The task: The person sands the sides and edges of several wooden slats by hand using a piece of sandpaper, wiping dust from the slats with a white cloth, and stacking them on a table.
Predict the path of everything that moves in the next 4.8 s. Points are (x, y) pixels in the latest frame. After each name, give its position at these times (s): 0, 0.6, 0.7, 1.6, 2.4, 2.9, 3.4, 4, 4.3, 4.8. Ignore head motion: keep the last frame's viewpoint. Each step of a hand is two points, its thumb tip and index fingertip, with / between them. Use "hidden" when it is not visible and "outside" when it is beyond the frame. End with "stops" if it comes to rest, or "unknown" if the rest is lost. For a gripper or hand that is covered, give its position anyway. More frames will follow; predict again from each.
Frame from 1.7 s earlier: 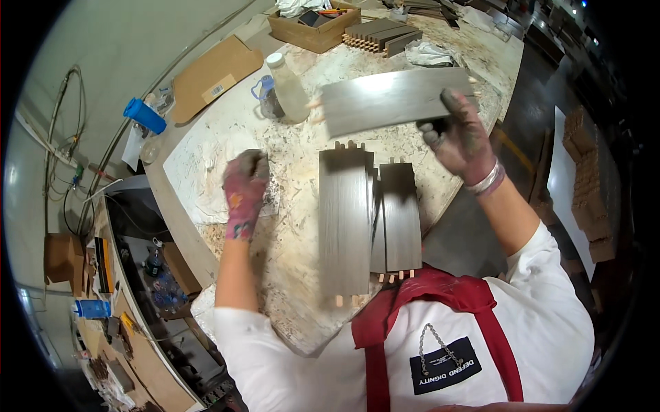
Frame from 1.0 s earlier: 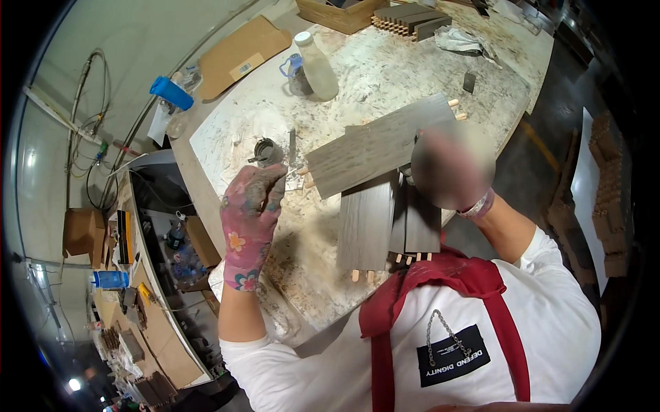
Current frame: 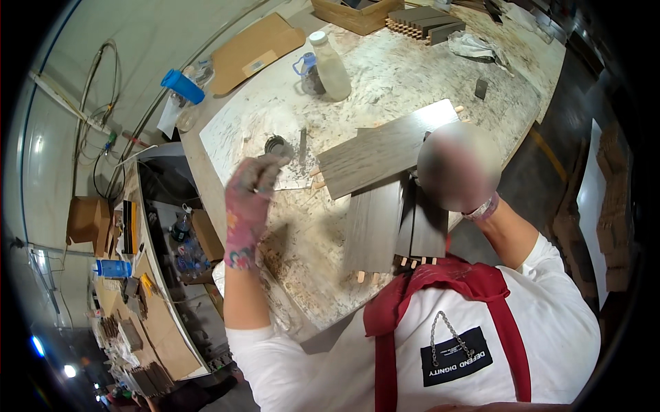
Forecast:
small applicator stick: (265, 157) (265, 157) (265, 157) (265, 157) (283, 161) (295, 164) (355, 150) (358, 152) (360, 132) (360, 131)
left hand: (276, 170)/(278, 161) (271, 147)/(271, 145) (269, 147)/(268, 145) (248, 141)/(249, 143) (285, 168)/(291, 158) (291, 166)/(288, 160) (334, 152)/(341, 141) (337, 156)/(345, 141) (335, 140)/(345, 124) (343, 134)/(345, 126)
right hand: (429, 163)/(422, 144) (440, 165)/(433, 143) (439, 168)/(433, 146) (435, 160)/(432, 149) (434, 158)/(431, 150) (427, 161)/(422, 142) (428, 144)/(411, 138) (429, 147)/(410, 140) (425, 145)/(409, 141) (425, 143)/(408, 142)

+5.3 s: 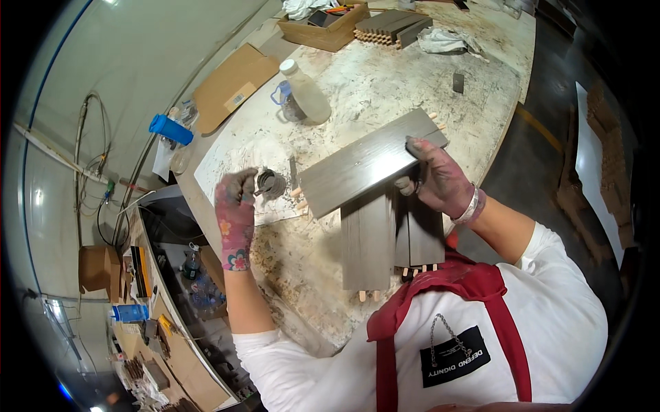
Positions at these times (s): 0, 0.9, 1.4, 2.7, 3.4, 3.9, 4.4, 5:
wide grey wooden slat with dowels: (371, 163) (418, 119) (427, 118) (451, 96) (427, 109) (438, 126) (432, 117) (435, 120)
white cloth: (447, 41) (447, 41) (447, 41) (447, 41) (425, 51) (407, 99) (418, 89) (415, 93)
left hand: (252, 181)/(254, 175) (291, 196)/(289, 187) (267, 214)/(259, 205) (457, 102)/(452, 103) (442, 119)/(413, 124) (449, 134)/(424, 123) stops
right hand: (411, 140)/(401, 147) (460, 113)/(454, 112) (468, 116)/(460, 116) (498, 140)/(484, 141) (443, 60)/(434, 51) (428, 113)/(418, 112) (420, 100)/(406, 99) (438, 101)/(433, 100)

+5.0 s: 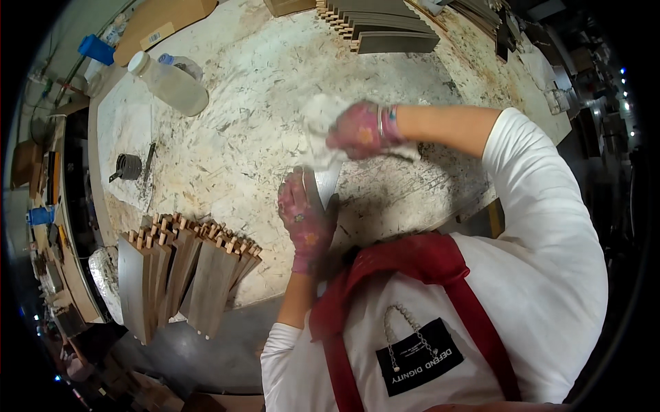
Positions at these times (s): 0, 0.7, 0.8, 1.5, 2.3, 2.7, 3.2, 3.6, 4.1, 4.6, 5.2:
wide grey wooden slat with dowels: (326, 175) (324, 191) (325, 187) (324, 163) (328, 161) (333, 166) (335, 170) (333, 166) (333, 176) (327, 174) (327, 173)
white cloth: (328, 126) (315, 147) (316, 147) (341, 93) (412, 74) (428, 79) stops
grey sandpaper piece: (397, 140) (397, 140) (397, 140) (397, 140) (397, 140) (386, 117) (356, 134) (351, 122) (391, 138) (367, 181) (366, 184)
left hand: (333, 196)/(308, 171) (330, 198)/(309, 175) (328, 199)/(307, 176) (330, 198)/(308, 171) (331, 199)/(309, 170) (334, 191)/(327, 155) (335, 191)/(329, 156) (333, 191)/(328, 157) (308, 182)/(315, 157) (300, 177)/(306, 156) (302, 171)/(305, 155)
right hand: (351, 152)/(348, 144) (332, 169)/(326, 162) (330, 170)/(319, 166) (348, 120)/(341, 115) (413, 95)/(416, 83) (385, 121)/(384, 115) (358, 145)/(347, 129) (348, 121)/(347, 120) (397, 128)/(377, 132) (367, 196)/(362, 165) (365, 200)/(360, 164)

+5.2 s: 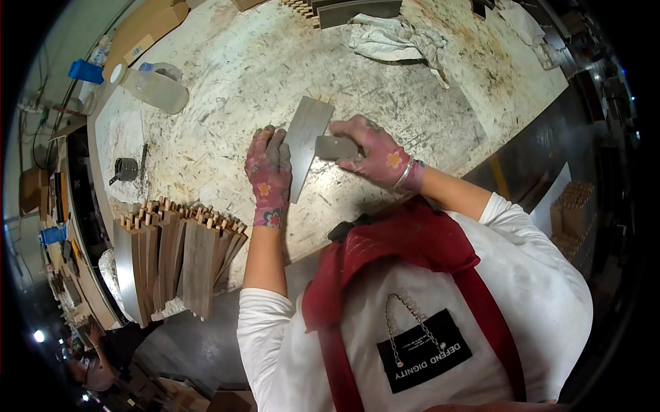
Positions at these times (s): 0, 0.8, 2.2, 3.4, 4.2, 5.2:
wide grey wooden slat with dowels: (305, 146) (303, 148) (284, 157) (297, 135) (284, 140) (322, 137)
grey sandpaper piece: (336, 147) (352, 93) (285, 96) (328, 93) (256, 112) (338, 82)
left hand: (280, 148)/(281, 132) (279, 155)/(279, 136) (285, 198)/(276, 185) (303, 158)/(314, 137) (339, 154)/(322, 124) (333, 152)/(306, 118)
right hand: (342, 166)/(332, 131) (359, 95)/(349, 89) (297, 113)/(277, 104) (336, 95)/(330, 86) (260, 112)/(253, 102) (345, 74)/(335, 72)

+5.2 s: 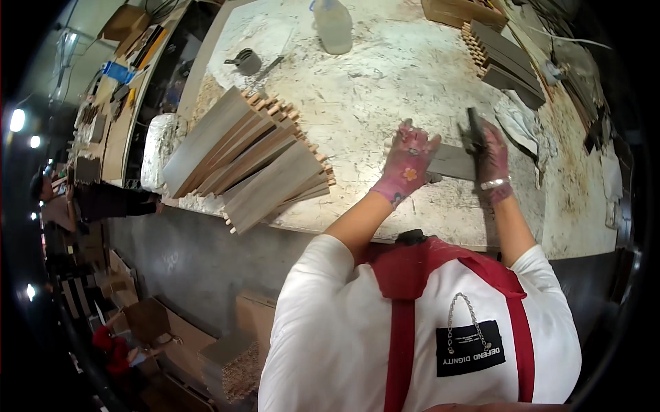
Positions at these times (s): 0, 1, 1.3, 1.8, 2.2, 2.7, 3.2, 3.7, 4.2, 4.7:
wide grey wooden slat with dowels: (441, 160) (287, 166) (287, 164) (299, 166) stops
grey sandpaper piece: (474, 129) (484, 147) (492, 142) (535, 139) (524, 154) (518, 156) (485, 124) (454, 141) (514, 181) (508, 163)
stack of grey wooden slats: (505, 62) (505, 62) (505, 62) (505, 62) (505, 62) (490, 70) (493, 89) (466, 90) stops
grey wooden slat with dowels: hidden hidden hidden hidden hidden hidden hidden hidden (492, 133) (467, 159)
left hand: (436, 176)/(435, 137) (251, 185)/(253, 157) (269, 216)/(267, 173) (316, 186)/(298, 156) (480, 80)/(499, 54) (496, 51)/(501, 30) (509, 81)/(496, 64) (475, 80)/(472, 54) (470, 131)/(477, 120) (448, 175)/(461, 149)
right hand: (484, 128)/(476, 120) (495, 148)/(488, 139) (504, 141)/(496, 133) (540, 138)/(536, 134) (529, 160)/(526, 152) (519, 164)/(523, 156) (491, 122)/(495, 117) (461, 142)/(457, 128) (527, 188)/(516, 177) (514, 165)/(510, 159)

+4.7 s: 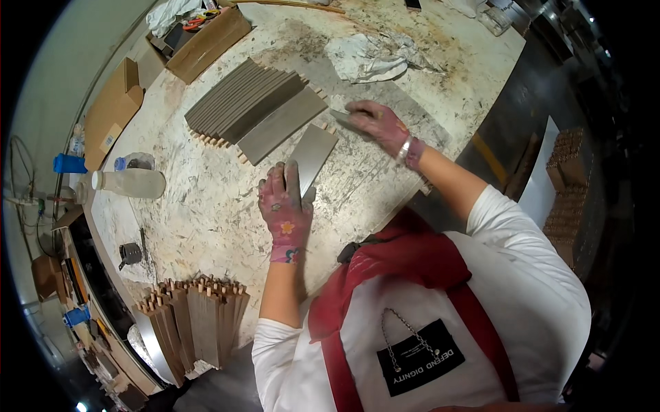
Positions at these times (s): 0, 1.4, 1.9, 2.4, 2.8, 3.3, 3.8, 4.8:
grey sandpaper piece: (345, 118) (355, 135) (353, 191) (356, 166) (312, 171) (257, 182) (352, 115) (266, 199)
grey wooden slat with dowels: (307, 163) (316, 179) (320, 180) (317, 182) (308, 193) (308, 195) (298, 168) (311, 185)
left hand: (308, 191)/(293, 163) (287, 179)/(281, 161) (315, 176)/(318, 155) (309, 180)/(319, 156) (364, 199)/(350, 165) (358, 193)/(340, 175) (300, 184)/(282, 157) (339, 211)/(333, 197)
right hand: (349, 117)/(346, 111) (360, 146)/(356, 129) (365, 202)/(350, 184) (366, 175)/(352, 169) (327, 178)/(310, 165) (266, 184)/(252, 180) (357, 118)/(352, 109) (270, 208)/(268, 198)

